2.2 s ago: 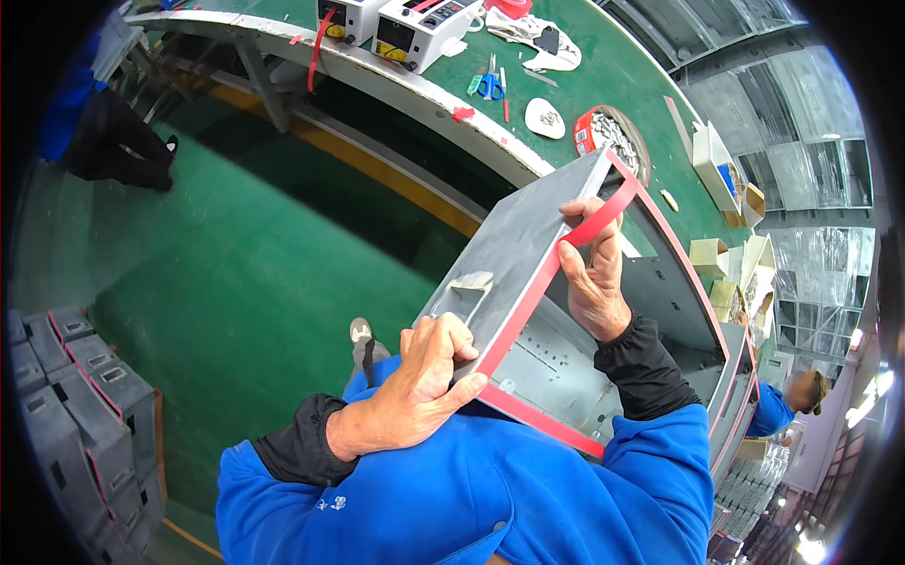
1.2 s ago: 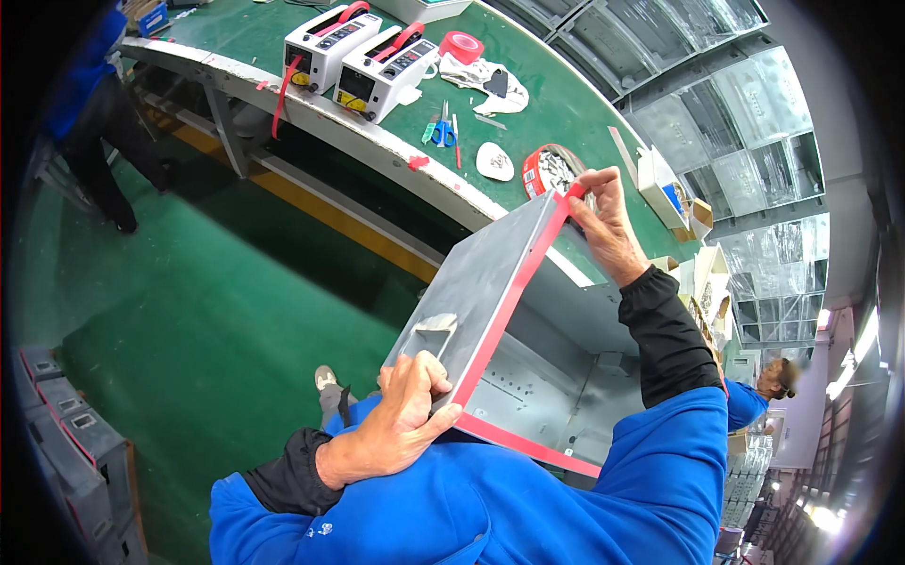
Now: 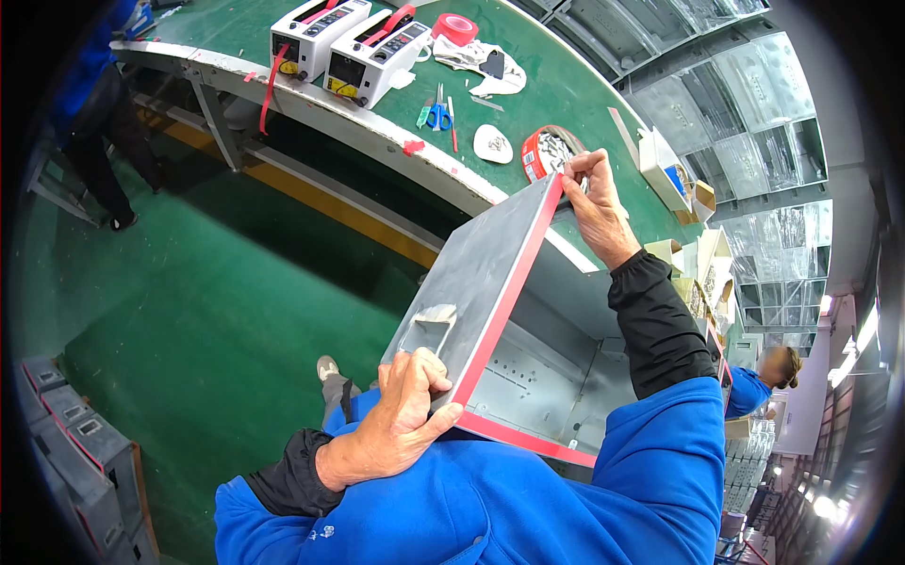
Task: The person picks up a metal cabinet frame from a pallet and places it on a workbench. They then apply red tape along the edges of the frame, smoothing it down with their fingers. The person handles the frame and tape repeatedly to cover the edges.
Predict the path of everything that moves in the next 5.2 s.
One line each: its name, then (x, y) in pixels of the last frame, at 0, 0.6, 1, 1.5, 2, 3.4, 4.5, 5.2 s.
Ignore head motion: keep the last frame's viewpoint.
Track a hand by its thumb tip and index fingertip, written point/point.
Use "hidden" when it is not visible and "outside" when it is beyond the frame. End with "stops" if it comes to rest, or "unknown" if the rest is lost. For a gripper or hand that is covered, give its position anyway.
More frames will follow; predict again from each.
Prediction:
red tape strip: (515, 282) (514, 287) (582, 305) stops
red tape strip: (269, 90) (269, 90) (269, 90) (269, 90) (275, 90) (538, 528) (724, 473) (712, 470)
left hand: (457, 409)/(444, 387) (450, 403)/(439, 385) (443, 393)/(432, 376) (436, 397)/(430, 377) (265, 139)/(253, 126) (424, 495)/(464, 485) (639, 467)/(651, 462) (652, 477)/(676, 447)
right hand: (565, 180)/(572, 172) (582, 196)/(588, 175) (567, 216)/(565, 184) (489, 406)/(482, 409) (604, 436)/(606, 420) (483, 518)/(470, 483) (674, 481)/(684, 469) (640, 472)/(655, 481)

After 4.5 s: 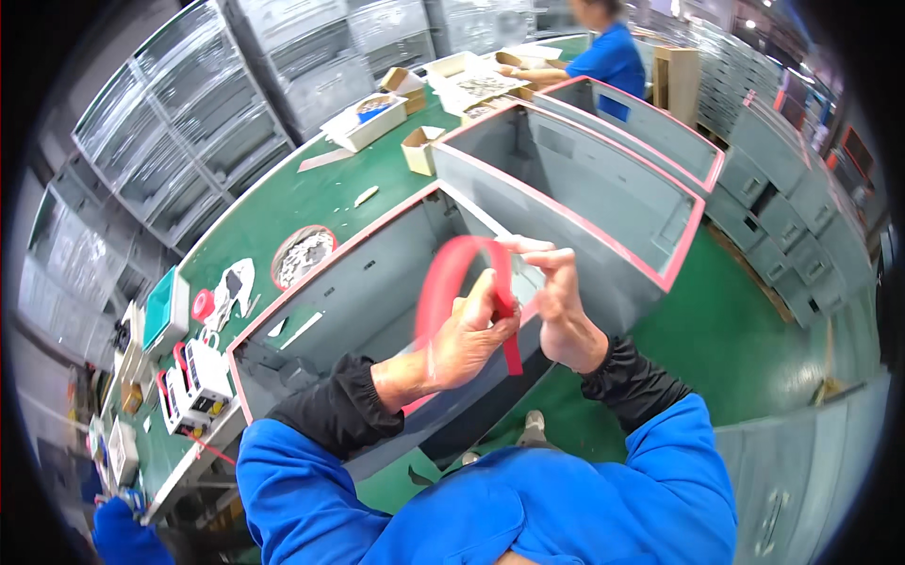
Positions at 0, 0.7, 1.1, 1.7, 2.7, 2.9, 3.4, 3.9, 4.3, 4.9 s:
red tape strip: (460, 249) (555, 196) (527, 182) (529, 202) (523, 218) (524, 214) (530, 223) (523, 218) stops
left hand: (515, 323)/(512, 306) (556, 296)/(533, 244) (545, 311)/(542, 252) (540, 294)/(528, 261) (533, 300)/(523, 264) (539, 299)/(530, 260) (536, 300)/(526, 264) stops
right hand: (537, 288)/(531, 262) (555, 302)/(575, 285) (566, 301)/(576, 282) (565, 319)/(566, 297) (549, 332)/(555, 305) (550, 330)/(553, 304) (554, 328)/(551, 305) (553, 327)/(551, 305) (557, 316)/(553, 305) (546, 319)/(553, 301)

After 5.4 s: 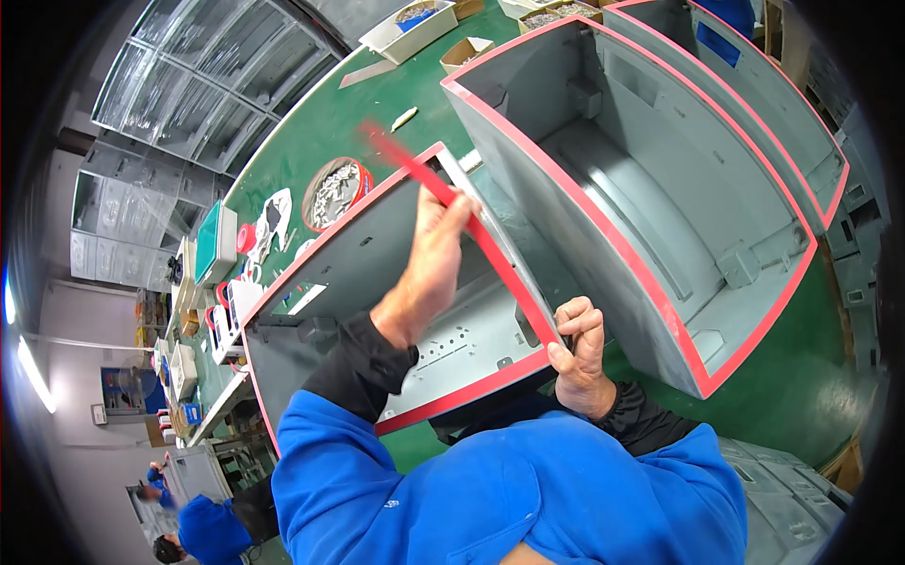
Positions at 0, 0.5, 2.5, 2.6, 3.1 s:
left hand: (466, 198)/(463, 191) (438, 151)/(429, 138) (430, 149)/(426, 132) stops

